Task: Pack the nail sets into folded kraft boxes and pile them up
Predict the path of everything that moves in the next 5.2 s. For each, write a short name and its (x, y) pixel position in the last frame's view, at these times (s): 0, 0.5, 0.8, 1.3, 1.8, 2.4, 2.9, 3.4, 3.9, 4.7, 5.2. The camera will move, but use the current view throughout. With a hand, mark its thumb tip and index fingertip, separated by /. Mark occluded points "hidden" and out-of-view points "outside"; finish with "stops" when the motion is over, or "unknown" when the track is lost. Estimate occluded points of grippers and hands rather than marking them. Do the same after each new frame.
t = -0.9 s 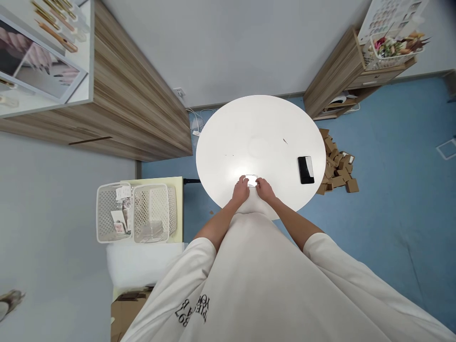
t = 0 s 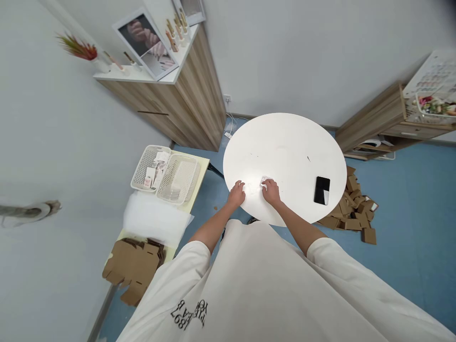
white foam wrapping sheet: hidden hidden hidden (147, 219) (145, 219) (153, 227) (213, 207) (253, 189) (256, 184) (251, 171) (262, 172)
left hand: (242, 192)/(245, 184) (208, 215)/(210, 208) (180, 239)/(183, 232) (174, 239)/(174, 227) (168, 237)/(167, 224) (188, 253)/(191, 243) (222, 233)/(225, 222) (253, 207)/(253, 197) (251, 200)/(250, 188) (244, 186)/(248, 180) (253, 192)/(261, 185)
right hand: (265, 187)/(262, 184) (226, 208)/(223, 205) (197, 233)/(194, 230) (187, 238)/(184, 235) (181, 234)/(178, 231) (190, 228)/(186, 221) (231, 211)/(231, 202) unknown

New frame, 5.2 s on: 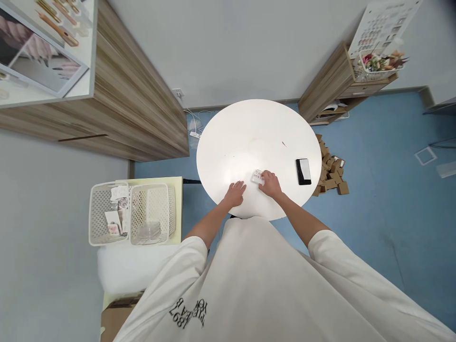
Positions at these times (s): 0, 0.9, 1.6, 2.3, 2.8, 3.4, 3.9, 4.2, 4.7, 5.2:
white foam wrapping sheet: (244, 172) (254, 175) (254, 175) (254, 171) (254, 170) (254, 170) (253, 169) (251, 167) stops
left hand: (241, 197)/(247, 186) (251, 189)/(254, 176) (249, 186)/(253, 175) (251, 193)/(257, 190) (251, 185)/(257, 179) (252, 184)/(257, 178) (253, 181)/(257, 177) (254, 180)/(256, 177) (246, 180)/(244, 171) (242, 181)/(239, 179)
right hand: (261, 184)/(261, 177) (262, 196)/(260, 192) (263, 192)/(261, 191) (265, 182)/(263, 182) (264, 182)/(265, 179) (265, 182)/(270, 181) (265, 182)/(267, 181) (261, 181)/(260, 179) (258, 187)/(255, 181) (260, 189)/(255, 180)

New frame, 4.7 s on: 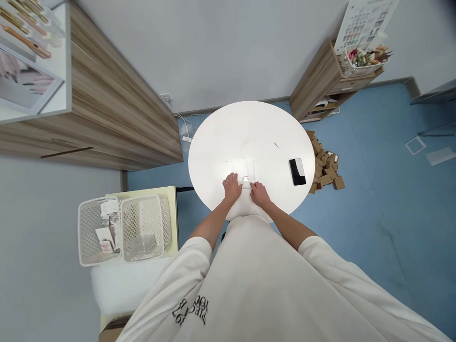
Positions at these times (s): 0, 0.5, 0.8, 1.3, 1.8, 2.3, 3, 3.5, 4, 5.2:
white foam wrapping sheet: (242, 172) (243, 172) (248, 170) (248, 172) (248, 171) (248, 180) (247, 180) (248, 181) (225, 180) (209, 183)
left hand: (240, 184)/(238, 175) (237, 186)/(233, 184) (246, 185)/(246, 185) (245, 191)/(250, 185) (245, 189)/(250, 182) (248, 196)/(249, 191) (244, 196)/(247, 184) (244, 201)/(251, 186) (222, 200)/(227, 185) (215, 204)/(215, 190)
right hand: (253, 191)/(250, 184) (255, 193)/(250, 184) (256, 194)/(251, 184) (257, 193)/(251, 185) (258, 194)/(251, 188) (256, 195)/(252, 194) (252, 177)/(252, 179) (255, 180)/(255, 178) (232, 182)/(228, 177) (236, 195)/(232, 188)

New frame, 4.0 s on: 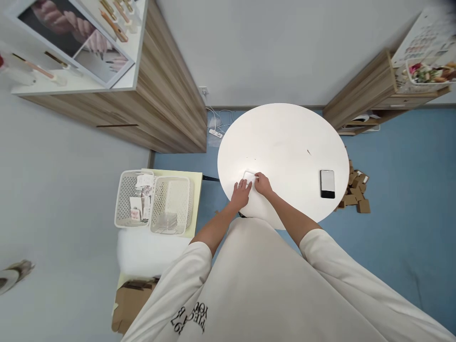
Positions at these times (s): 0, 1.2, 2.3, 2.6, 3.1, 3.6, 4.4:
white foam wrapping sheet: (249, 178) (235, 177) stops
brown kraft folding box: hidden (142, 304) (142, 304) (142, 304) (149, 303) (146, 305) (126, 327)
left hand: (246, 196)/(253, 183) (239, 198)/(242, 184) (209, 284)/(201, 272) (172, 316)/(163, 308) (168, 329)/(163, 323) (157, 337)/(161, 329) outside
right hand: (258, 181)/(255, 175) (262, 194)/(258, 186) (221, 264)/(215, 256) (183, 296)/(176, 289) (166, 309)/(160, 304) (162, 317)/(153, 316) outside

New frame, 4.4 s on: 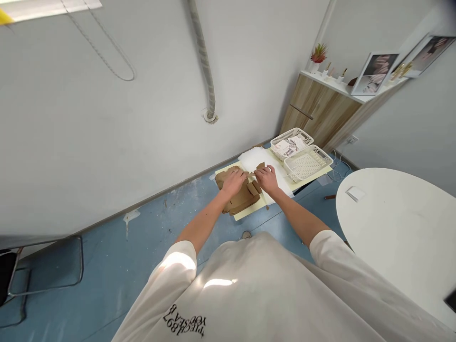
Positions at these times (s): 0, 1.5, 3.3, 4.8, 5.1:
brown kraft folding box: (241, 180) (405, 234) (389, 224) stops
left hand: (243, 180)/(246, 178) (399, 237)/(396, 239) (384, 228)/(393, 227) (376, 217)/(375, 212) (384, 222)/(381, 216)
right hand: (257, 176)/(252, 174) (427, 261)/(417, 249) unknown

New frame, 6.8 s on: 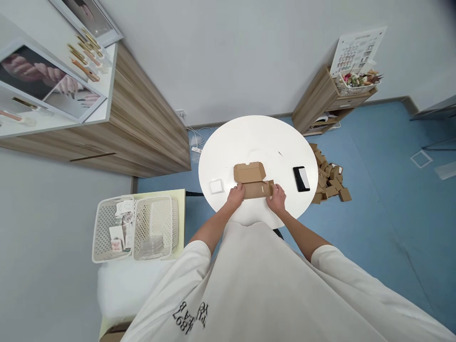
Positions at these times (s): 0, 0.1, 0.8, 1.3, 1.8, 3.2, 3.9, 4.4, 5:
white foam wrapping sheet: (217, 186) (217, 186) (217, 186) (217, 186) (217, 186) (217, 186) (251, 190) stops
left hand: (243, 199)/(245, 189) (242, 200)/(244, 191) (242, 202)/(244, 194) (242, 202)/(244, 194) (242, 202)/(243, 194) (218, 187)/(209, 184) (248, 191)/(246, 187) (251, 202)/(254, 198) (237, 181)/(233, 177)
right hand: (269, 198)/(271, 182) (273, 199)/(276, 184) (259, 196)/(260, 185) (257, 198)/(262, 195) (260, 199)/(261, 193) (259, 198)/(255, 182) (259, 198)/(255, 180) (258, 198)/(256, 181) (263, 180)/(267, 171)

